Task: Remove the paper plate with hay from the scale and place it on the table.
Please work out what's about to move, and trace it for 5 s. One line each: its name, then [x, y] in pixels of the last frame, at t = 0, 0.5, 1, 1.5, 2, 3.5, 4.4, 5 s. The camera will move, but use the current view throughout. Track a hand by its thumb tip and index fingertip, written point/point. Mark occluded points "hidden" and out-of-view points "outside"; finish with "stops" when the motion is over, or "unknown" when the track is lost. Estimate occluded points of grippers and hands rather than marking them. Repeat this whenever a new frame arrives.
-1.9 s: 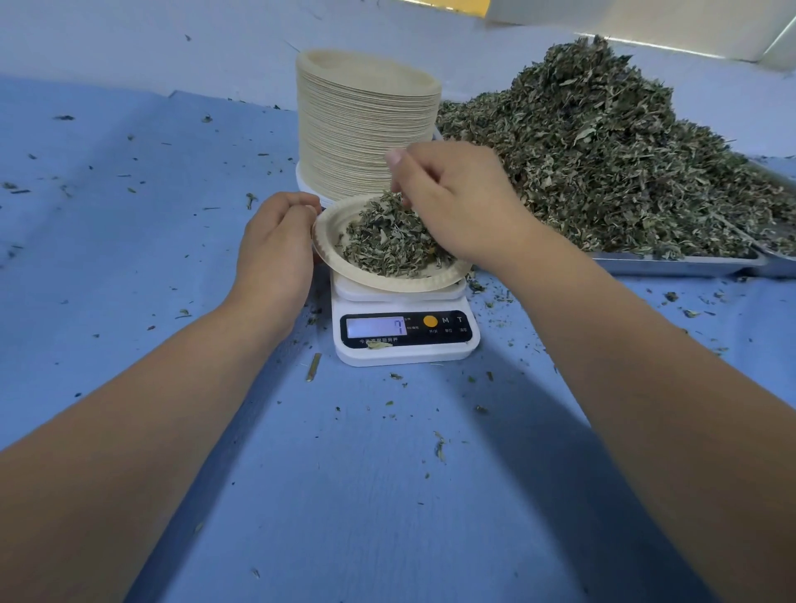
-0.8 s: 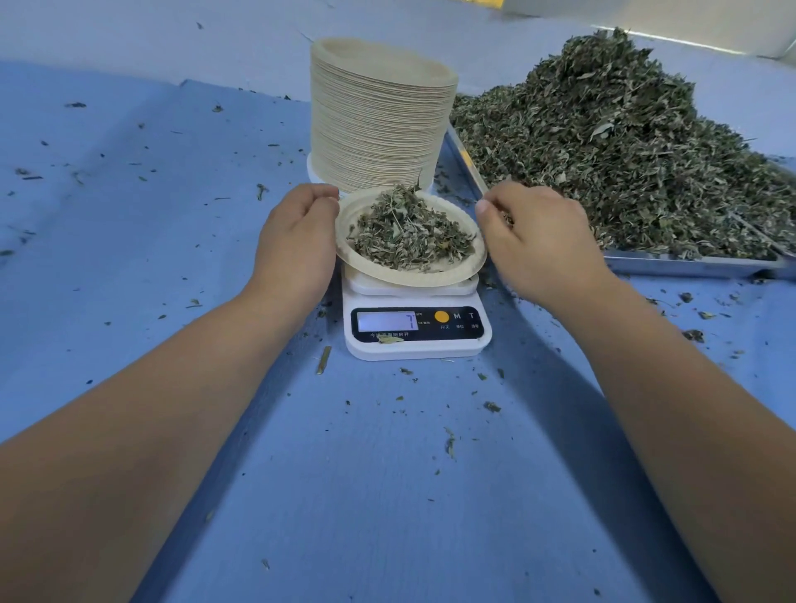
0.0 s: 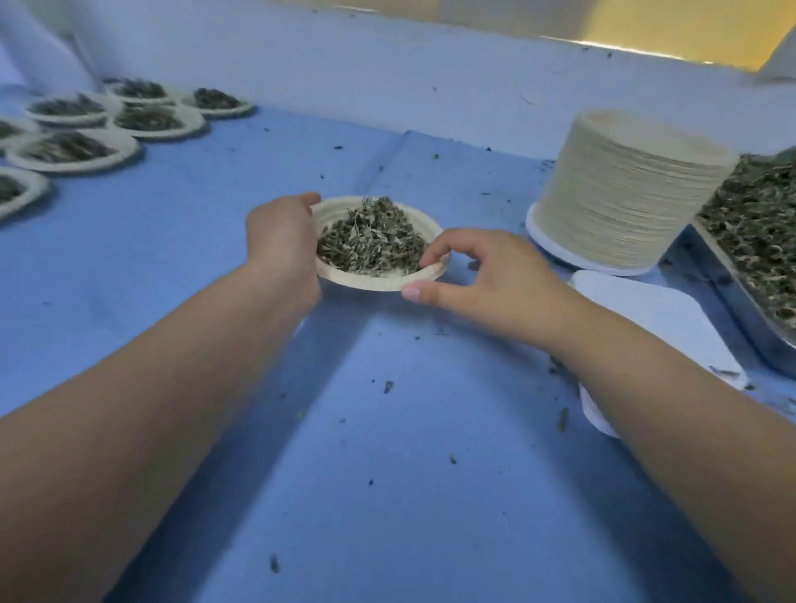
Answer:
paper plate with hay: [376, 244] [215, 199] [239, 150] [265, 132] [279, 117] [276, 111] [296, 114] [296, 114]
left hand: [305, 216]/[324, 198] [144, 199]/[143, 185] [166, 193]/[176, 175] [202, 168]/[215, 161] [208, 170]/[216, 163] [210, 171]/[218, 163] [279, 200]/[275, 219] [589, 188]/[593, 156]
right hand: [403, 289]/[424, 270] [233, 230]/[265, 224] [241, 167]/[274, 166] [261, 147]/[299, 135] [273, 128]/[309, 118] [284, 126]/[289, 126] [312, 206]/[326, 189] [629, 277]/[629, 215]

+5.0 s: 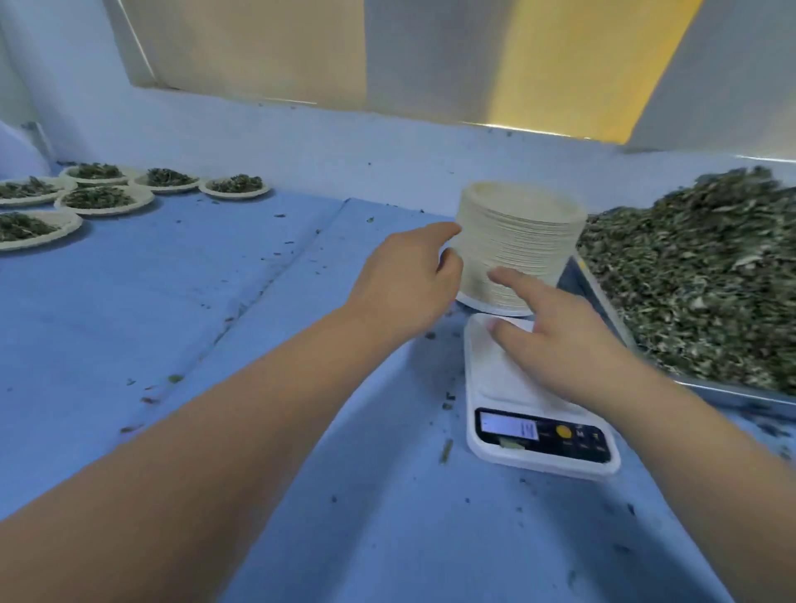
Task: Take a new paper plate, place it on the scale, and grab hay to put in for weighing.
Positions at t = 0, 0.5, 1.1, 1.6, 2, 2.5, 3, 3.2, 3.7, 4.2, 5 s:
beige paper plate: hidden hidden hidden [547, 198] [571, 240] [529, 335] [526, 350] stops
left hand: [444, 245]/[451, 218] [512, 230]/[527, 220] [501, 221]/[535, 212] [515, 205]/[539, 188] [487, 242]/[508, 241] [455, 315]/[465, 284] [439, 327]/[446, 299] [429, 333]/[442, 305] [431, 322]/[455, 307] stops
right hand: [486, 315]/[482, 264] [625, 358]/[613, 328] [612, 360]/[599, 336] [611, 364]/[596, 338] [619, 355]/[626, 306] [581, 365]/[590, 317] [629, 381]/[603, 326] [630, 371]/[605, 320] [629, 373]/[603, 322] [640, 364]/[617, 316] [597, 315]/[633, 366]

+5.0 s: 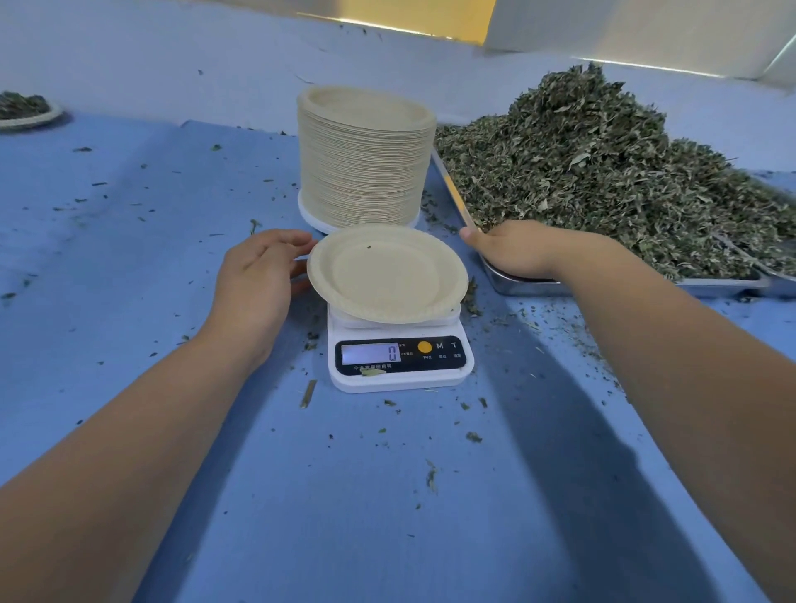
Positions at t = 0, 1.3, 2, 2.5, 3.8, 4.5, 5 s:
handful of dried hay: hidden [504, 248] [391, 275] stops
right hand: [460, 228]/[496, 273] [501, 215]/[521, 249] [375, 218]/[375, 229] [485, 232]/[481, 238] [462, 212]/[486, 213] [480, 201]/[489, 219] [481, 220]/[482, 234]

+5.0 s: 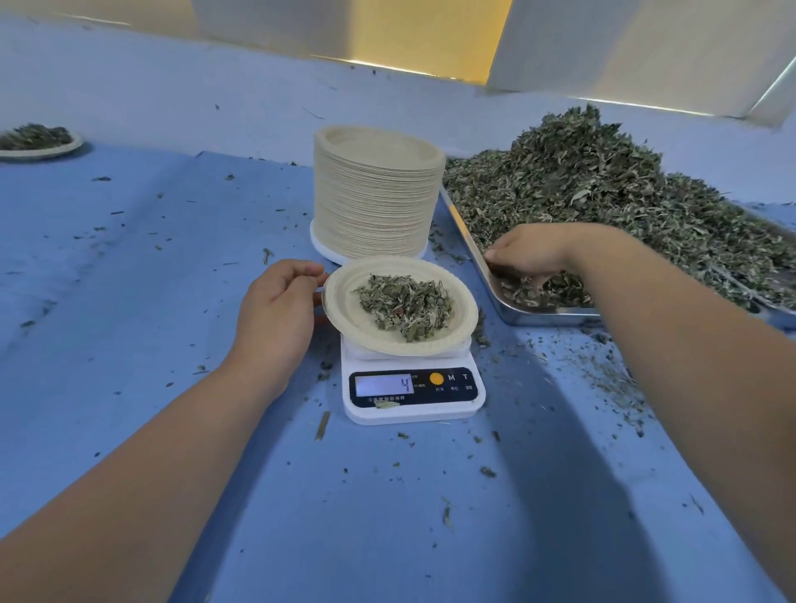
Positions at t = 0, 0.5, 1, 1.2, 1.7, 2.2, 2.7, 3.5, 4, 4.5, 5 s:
beige paper plate: [400, 305] [400, 305] [400, 305] [400, 305] [400, 305] [400, 305] [400, 305] [400, 305] [400, 305] [364, 297] [141, 270]
handful of dried hay: hidden hidden hidden [512, 278] [385, 291] [395, 285] [399, 295] [399, 295] [399, 295] [359, 288] [141, 264]
left hand: [301, 282]/[322, 272] [301, 281]/[322, 272] [300, 281]/[323, 272] [301, 278]/[325, 271] [300, 282]/[325, 273] [303, 282]/[330, 274] [310, 270]/[332, 268] [365, 285]/[375, 302] [318, 267]/[335, 249] [297, 252]/[315, 265] [63, 238]/[81, 228]
right hand: [488, 251]/[488, 265] [483, 256]/[504, 294] [492, 248]/[517, 283] [495, 214]/[513, 258] [345, 242]/[373, 268] [373, 230]/[370, 236] [389, 241]/[379, 253] [455, 279]/[444, 280] [469, 274]/[459, 278] [424, 285]/[427, 294] [161, 316]/[201, 297]

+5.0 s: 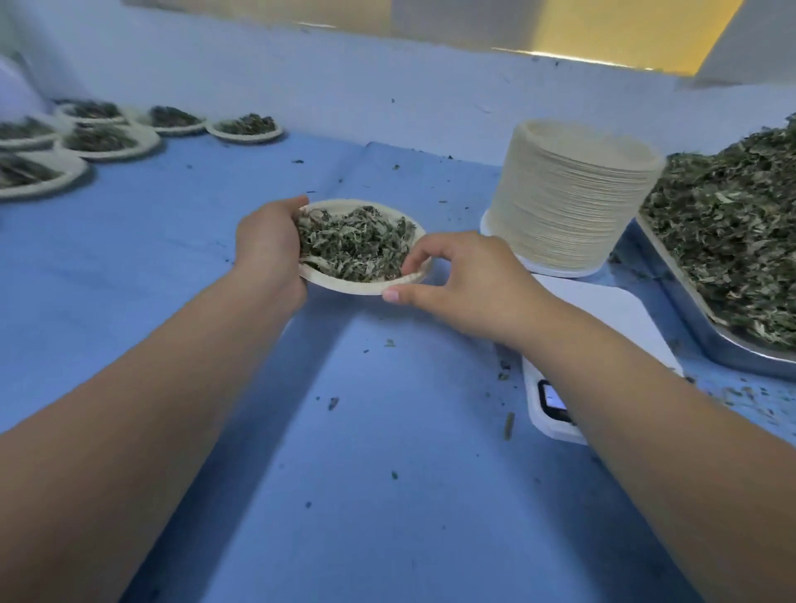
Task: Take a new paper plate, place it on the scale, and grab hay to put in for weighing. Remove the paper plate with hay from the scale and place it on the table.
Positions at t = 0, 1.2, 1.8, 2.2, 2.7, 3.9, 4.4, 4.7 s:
beige paper plate: [361, 246] [204, 152] [197, 150] [207, 150] stops
beige paper plate: hidden hidden hidden hidden hidden [634, 146] [657, 141] [703, 198]
handful of dried hay: [356, 241] [203, 149] [195, 146] [204, 146] stops
left hand: [303, 211]/[315, 204] [170, 178]/[176, 175] [173, 179]/[180, 175] [203, 190]/[200, 173] [329, 207]/[346, 206] [589, 165]/[599, 173] [579, 145]/[601, 139] [577, 198]/[635, 187]
right hand: [381, 291]/[407, 278] [210, 164]/[245, 154] [213, 165]/[240, 156] [242, 196]/[259, 185] [342, 246]/[329, 228] [768, 332]/[740, 322] [770, 331]/[735, 321] [767, 328]/[759, 288]

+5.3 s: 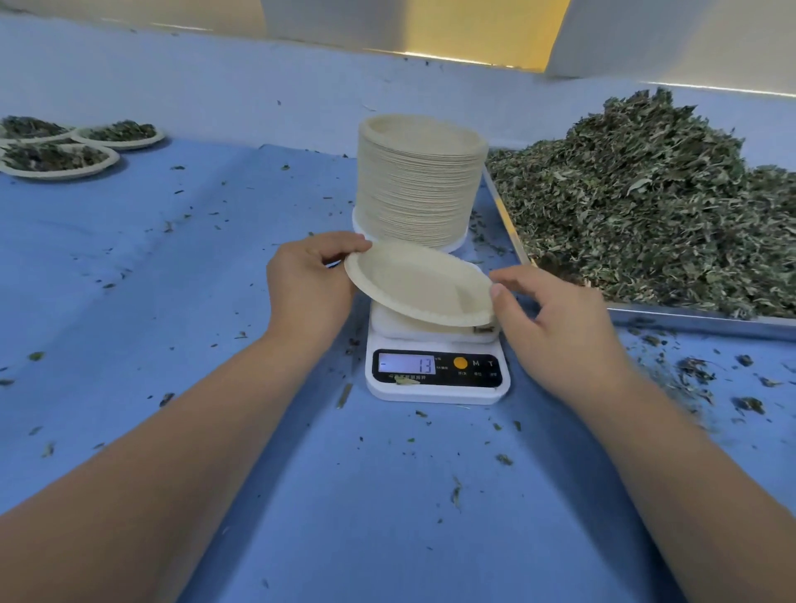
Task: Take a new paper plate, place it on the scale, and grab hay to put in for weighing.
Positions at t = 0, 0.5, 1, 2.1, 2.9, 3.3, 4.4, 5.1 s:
handful of dried hay: hidden hidden hidden hidden hidden hidden [447, 227] [425, 292]
left hand: [358, 262]/[366, 242] [329, 294]/[341, 251] [321, 264]/[347, 248] [325, 292]/[345, 252] [325, 303]/[347, 255] [324, 302]/[349, 255] [328, 296]/[348, 256] [333, 293]/[351, 256]
right hand: [502, 284]/[491, 272] [506, 283]/[499, 271] [523, 291]/[529, 270] [562, 262]/[564, 278] [532, 253]/[548, 268] [528, 252]/[553, 286] [450, 171]/[472, 212] [512, 225]/[502, 258]

